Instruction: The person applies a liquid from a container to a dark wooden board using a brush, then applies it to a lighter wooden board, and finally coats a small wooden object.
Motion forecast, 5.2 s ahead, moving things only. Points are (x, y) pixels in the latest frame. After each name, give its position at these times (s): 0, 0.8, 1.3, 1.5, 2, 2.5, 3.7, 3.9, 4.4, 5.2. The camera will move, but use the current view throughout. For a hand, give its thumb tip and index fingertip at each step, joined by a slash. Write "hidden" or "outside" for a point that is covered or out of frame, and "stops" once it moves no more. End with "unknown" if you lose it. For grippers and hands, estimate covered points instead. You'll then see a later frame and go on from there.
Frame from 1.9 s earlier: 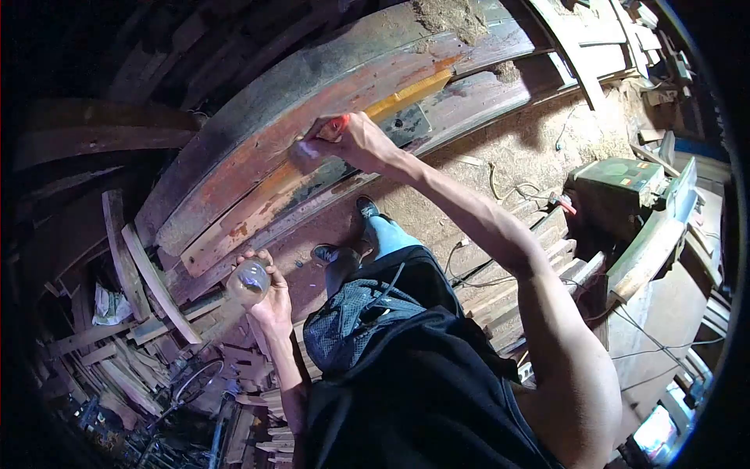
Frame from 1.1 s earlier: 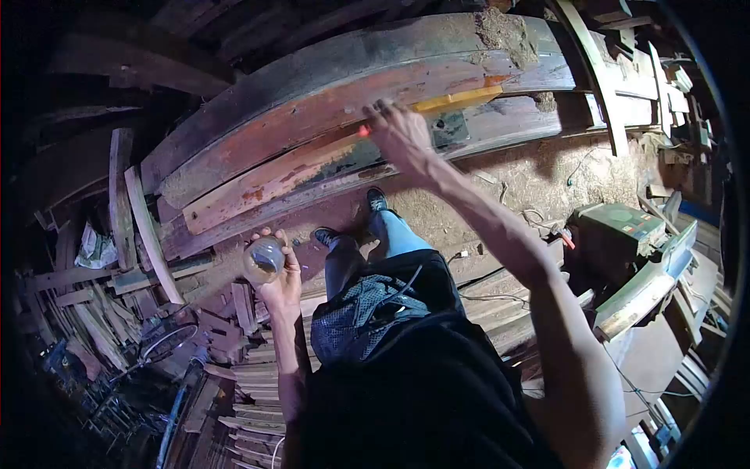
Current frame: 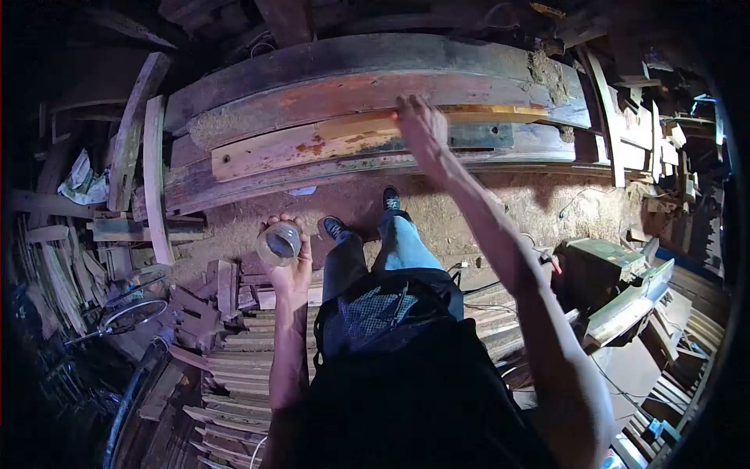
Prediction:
paintbrush with red-tipped handle: (409, 110) (555, 101) (496, 119) (489, 117) (484, 112) (563, 167) (625, 166) (631, 162) (636, 138) (620, 129)
clear plastic cup of varnish: (279, 243) (256, 247) (291, 220) (304, 217) (341, 206) (385, 175) (599, 167) (614, 168) stops
curved golden-brown wooden plank: (451, 114) (451, 114) (451, 114) (451, 114) (433, 124) (494, 153) (594, 143) (600, 144) (606, 127) (595, 120)
left hand: (262, 233)/(273, 221) (239, 236)/(249, 226) (275, 209)/(284, 195) (288, 206)/(299, 193) (325, 196)/(333, 181) (374, 157)/(388, 148) (598, 148)/(602, 152) (613, 152)/(617, 156) (621, 157)/(625, 160) (616, 156)/(619, 157)
right hand: (396, 114)/(402, 102) (547, 97)/(548, 99) (476, 117)/(469, 100) (461, 116)/(456, 99) (462, 119)/(458, 109) (540, 159)/(539, 150) (622, 154)/(624, 153) (628, 150)/(627, 152) (633, 130)/(630, 128) (616, 122)/(618, 125)

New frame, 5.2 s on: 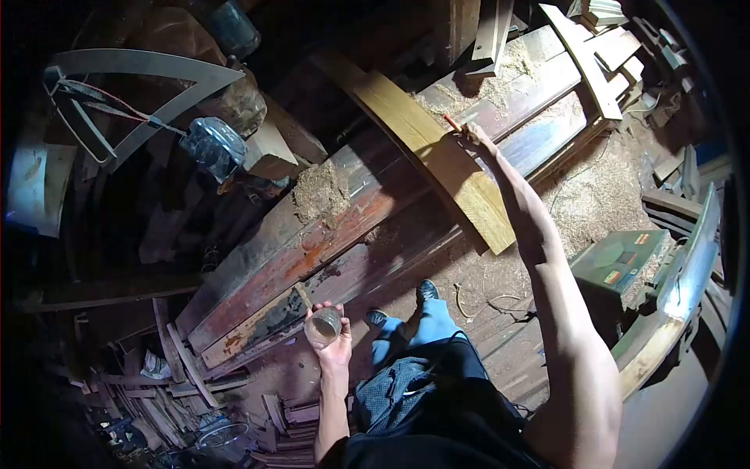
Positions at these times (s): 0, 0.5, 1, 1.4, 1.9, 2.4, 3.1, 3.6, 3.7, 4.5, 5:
paintbrush with red-tipped handle: (469, 137) (467, 146) (429, 167) (301, 317) (232, 376) (208, 360) (196, 374) (196, 360) (195, 362) (191, 368) (232, 366)
clear plastic cup of varnish: (323, 326) (330, 320) (317, 330) (272, 384) (249, 431) (228, 427) (198, 412) (194, 411) (194, 412) (185, 412) (197, 404)
curved golden-brown wooden plank: (439, 155) (442, 159) (410, 168) stops
curved pale wooden plank: (190, 367) (190, 367) (190, 367) (190, 367) (190, 367) (190, 367) (190, 367) (190, 367) (190, 367) (185, 363) (219, 353)
left hand: (308, 313)/(318, 307) (316, 307)/(327, 299) (299, 319)/(307, 313) (260, 380)/(262, 373) (240, 430)/(240, 425) (222, 428)/(222, 423) (195, 412)/(194, 409) (192, 410)/(191, 407) (191, 410)/(191, 407) (181, 405)/(181, 405) (192, 396)/(194, 395)
right hand: (454, 136)/(461, 135) (462, 136)/(465, 140) (410, 172)/(415, 168) (285, 320)/(293, 317) (226, 381)/(225, 377) (202, 365)/(207, 365) (185, 371)/(189, 370) (187, 357)/(191, 356) (185, 357)/(190, 357) (183, 363)/(189, 364) (223, 353)/(229, 358)

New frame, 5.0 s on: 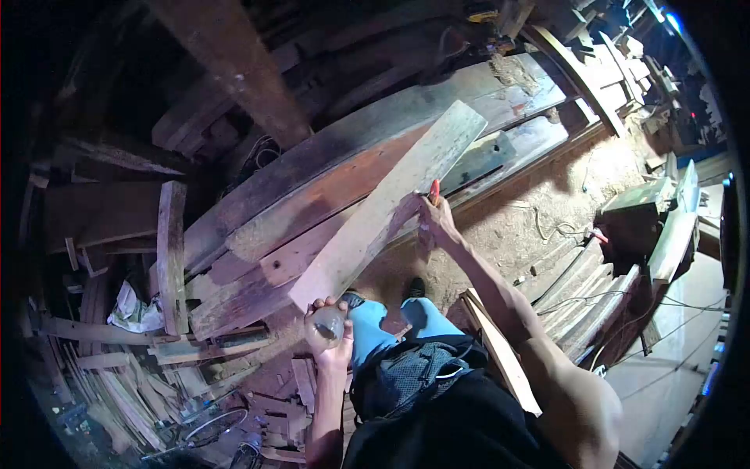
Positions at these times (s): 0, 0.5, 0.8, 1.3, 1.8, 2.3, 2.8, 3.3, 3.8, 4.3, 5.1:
paintbrush with red-tipped handle: (430, 219) (484, 181) (486, 169) (477, 173) (494, 137) (504, 147) (483, 149) (467, 154) (465, 160) (472, 152) (482, 153)
clear plastic cup of varnish: (326, 327) (387, 245) (410, 218) (427, 217) (433, 210) (439, 185) (439, 179) (433, 180) (430, 188) (419, 194) (422, 195)
curved pale wooden plank: (389, 205) (450, 162) (448, 152) (435, 166) stops
left hand: (309, 309)/(319, 305) (370, 228)/(384, 222) (392, 203)/(405, 197) (410, 205)/(418, 197) (413, 199)/(425, 192) (412, 182)/(425, 176) (409, 176)/(426, 166) (402, 179)/(419, 169) (399, 187)/(418, 175) (389, 196)/(405, 185) (394, 193)/(410, 177)
right hand: (419, 193)/(424, 207) (477, 156)/(483, 169) (476, 147)/(481, 159) (461, 156)/(465, 163) (488, 119)/(482, 127) (509, 150)/(498, 141) (479, 144)/(481, 145) (462, 152)/(461, 151) (458, 154)/(459, 161) (475, 134)/(466, 139) (486, 157)/(477, 147)

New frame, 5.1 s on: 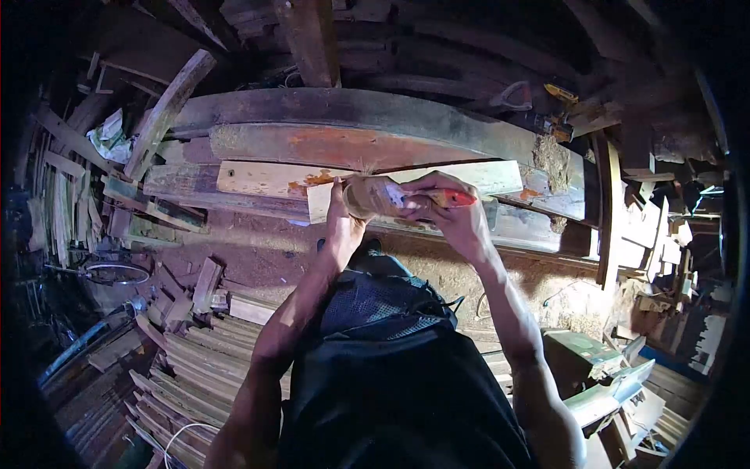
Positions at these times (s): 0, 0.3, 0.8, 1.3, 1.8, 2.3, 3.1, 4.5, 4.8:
paintbrush with red-tipped handle: (410, 199) (413, 206) (407, 186) (420, 164) (447, 181) (400, 175) (397, 171) (515, 187) (403, 191)
clear plastic cup of varnish: (359, 198) (356, 200) (349, 204) (324, 212) (301, 237) (314, 228) (314, 224) (314, 218) (323, 215)
left hand: (334, 180)/(361, 177) (332, 184)/(358, 177) (323, 186)/(346, 183) (304, 196)/(322, 191) (288, 225)/(302, 218) (302, 217)/(315, 210) (303, 210)/(317, 203) (305, 204)/(319, 199) (314, 201)/(328, 196)
right hand: (410, 205)/(411, 191) (409, 218)/(410, 197) (407, 183)/(414, 178) (431, 164)/(424, 172) (461, 178)/(456, 173) (404, 179)/(403, 171) (396, 172)/(400, 162) (511, 183)/(509, 186) (405, 193)/(407, 186)

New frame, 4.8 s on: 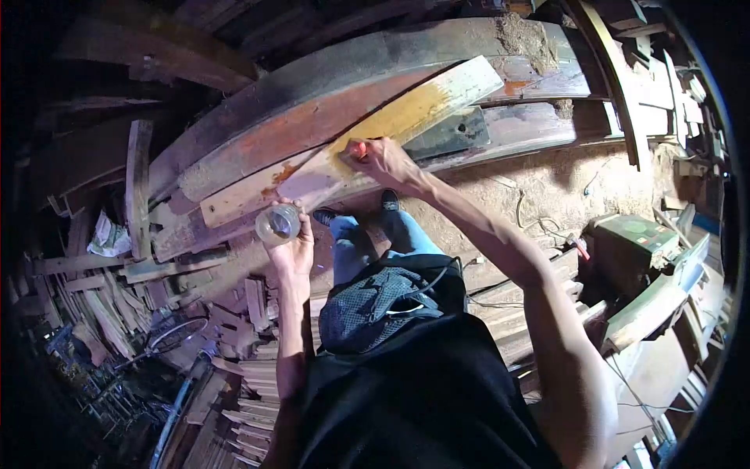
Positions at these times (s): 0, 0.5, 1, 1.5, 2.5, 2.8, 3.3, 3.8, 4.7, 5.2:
paintbrush with red-tipped handle: (354, 152) (492, 50) (463, 59) (424, 102) (523, 68) (446, 105) (495, 64) (506, 48) (362, 127) (309, 160)
clear plastic cup of varnish: (279, 224) (275, 226) (278, 211) (279, 202) (275, 201) (280, 199) (273, 208) (263, 221) (227, 298) (217, 308)
left hand: (264, 215)/(274, 202) (260, 220)/(271, 203) (262, 202)/(275, 186) (266, 193)/(278, 178) (265, 190)/(276, 174) (272, 187)/(281, 171) (262, 197)/(272, 180) (254, 210)/(262, 195) (215, 293)/(220, 282) (205, 302)/(210, 294)
right hand: (357, 155)/(357, 145) (483, 43)/(487, 51) (465, 57)/(467, 53) (429, 101)/(431, 97) (517, 67)/(516, 71) (449, 102)/(448, 92) (477, 60)/(479, 59) (498, 48)/(501, 50) (349, 132)/(353, 125) (305, 149)/(311, 144)

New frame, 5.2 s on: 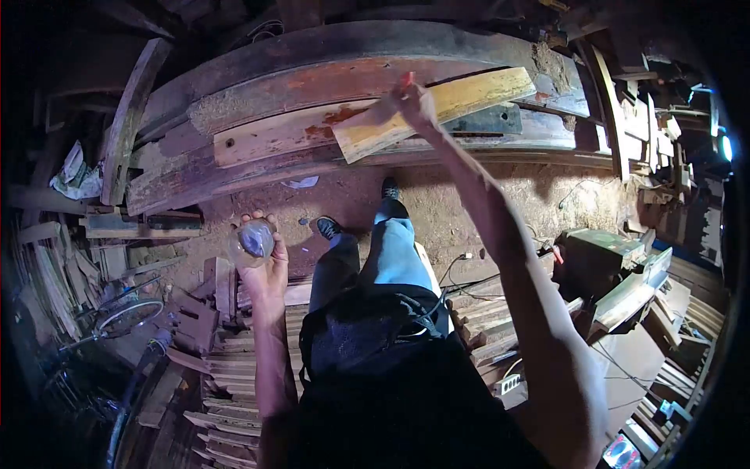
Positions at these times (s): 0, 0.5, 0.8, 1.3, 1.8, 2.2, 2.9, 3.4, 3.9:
paintbrush with red-tipped handle: (393, 100) (328, 112) (418, 84) (367, 119) (334, 156) (453, 109) (461, 118) (372, 135) (348, 146)
clear plastic cup of varnish: (252, 242) (251, 241) (248, 244) (254, 243) (254, 243) (256, 240) (263, 241) (266, 235) (269, 238)
left hand: (234, 232)/(246, 220) (232, 233)/(245, 221) (230, 236)/(240, 222) (237, 238)/(246, 221) (241, 237)/(250, 220) (238, 231)/(250, 216) (245, 233)/(258, 218) stops
right hand: (395, 87)/(398, 86) (332, 110)/(334, 109) (405, 84)/(408, 83) (376, 109)/(377, 110) (339, 160)/(339, 151) (444, 109)/(445, 113) (457, 121)/(457, 118) (384, 132)/(384, 127) (353, 151)/(349, 133)

